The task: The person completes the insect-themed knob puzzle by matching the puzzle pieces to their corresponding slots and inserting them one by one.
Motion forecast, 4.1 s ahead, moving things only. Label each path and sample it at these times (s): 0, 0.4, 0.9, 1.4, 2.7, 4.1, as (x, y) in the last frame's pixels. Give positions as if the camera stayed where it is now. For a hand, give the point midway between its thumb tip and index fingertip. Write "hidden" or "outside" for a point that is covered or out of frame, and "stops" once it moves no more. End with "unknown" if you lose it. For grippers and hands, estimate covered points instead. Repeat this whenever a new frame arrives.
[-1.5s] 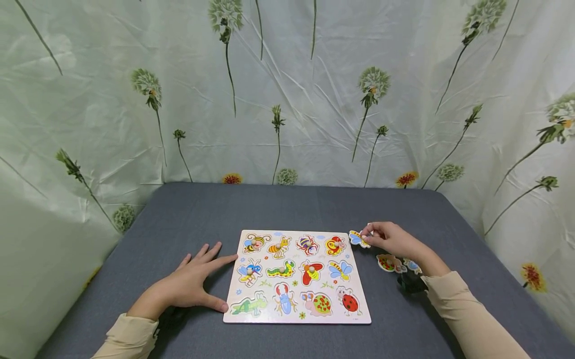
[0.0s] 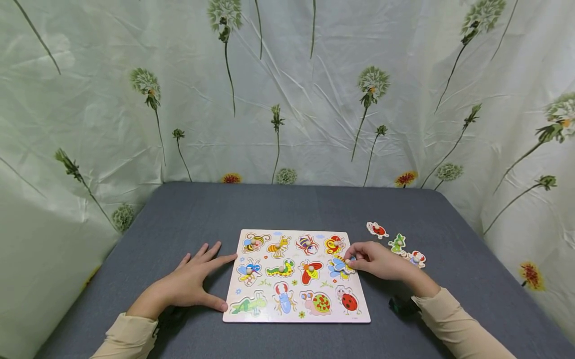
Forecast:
right hand: (344, 265) (342, 269) (341, 272) (341, 275) (339, 273) (390, 241)

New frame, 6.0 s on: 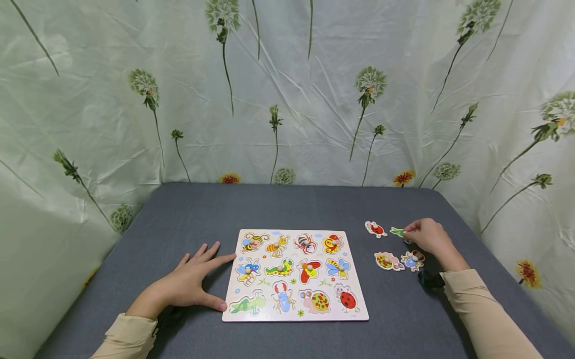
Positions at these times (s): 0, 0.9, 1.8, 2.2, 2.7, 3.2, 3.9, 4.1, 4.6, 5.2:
green grasshopper puzzle piece: (402, 233) (402, 232) (379, 229) (369, 229) (356, 234) (343, 238) (324, 248) (317, 252) (299, 261) (275, 276)
right hand: (405, 237) (405, 235) (382, 230) (371, 230) (358, 235) (345, 239) (326, 250) (319, 254) (301, 264) (277, 277)

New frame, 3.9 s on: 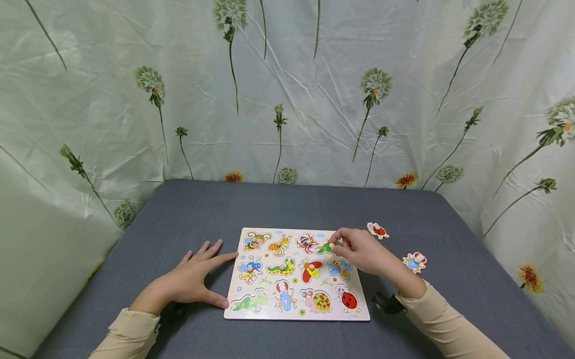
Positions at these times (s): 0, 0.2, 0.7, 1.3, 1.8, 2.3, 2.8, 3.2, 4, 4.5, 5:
green grasshopper puzzle piece: (327, 248) (320, 251) (301, 261) (278, 275) (259, 291) (248, 301) stops
right hand: (329, 250) (322, 254) (304, 263) (279, 276) (261, 291) (250, 303) (246, 306) (246, 306) (271, 284) (310, 272) (344, 264)

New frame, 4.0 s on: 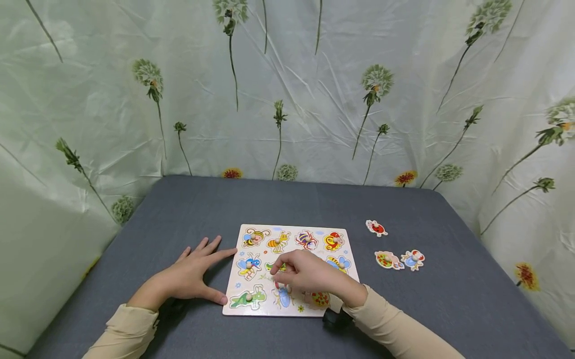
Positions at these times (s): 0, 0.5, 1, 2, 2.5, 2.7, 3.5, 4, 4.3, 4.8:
right hand: (270, 281) (309, 269) (343, 261) (395, 246) (407, 249) (408, 253) (413, 262) stops

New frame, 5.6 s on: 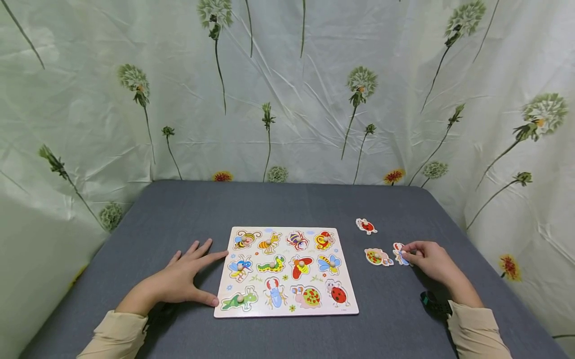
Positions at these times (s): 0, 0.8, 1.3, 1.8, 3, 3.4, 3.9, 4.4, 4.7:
blue and red stag beetle puzzle piece: (402, 253) (399, 249) (383, 247) (364, 243) (309, 267) (295, 275) (282, 288) (276, 292) (276, 293)
right hand: (400, 255) (397, 250) (381, 247) (363, 244) (308, 267) (293, 276) (281, 290) (275, 296) (273, 296)

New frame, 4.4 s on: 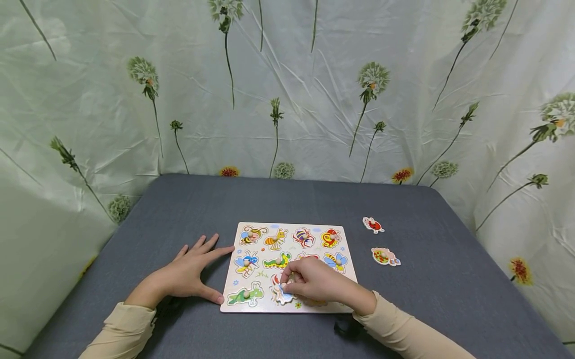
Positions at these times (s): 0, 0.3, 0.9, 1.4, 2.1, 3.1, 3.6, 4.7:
right hand: (281, 293) (279, 293) (278, 295) (279, 293) (313, 261) (368, 252) (379, 258) (380, 258)

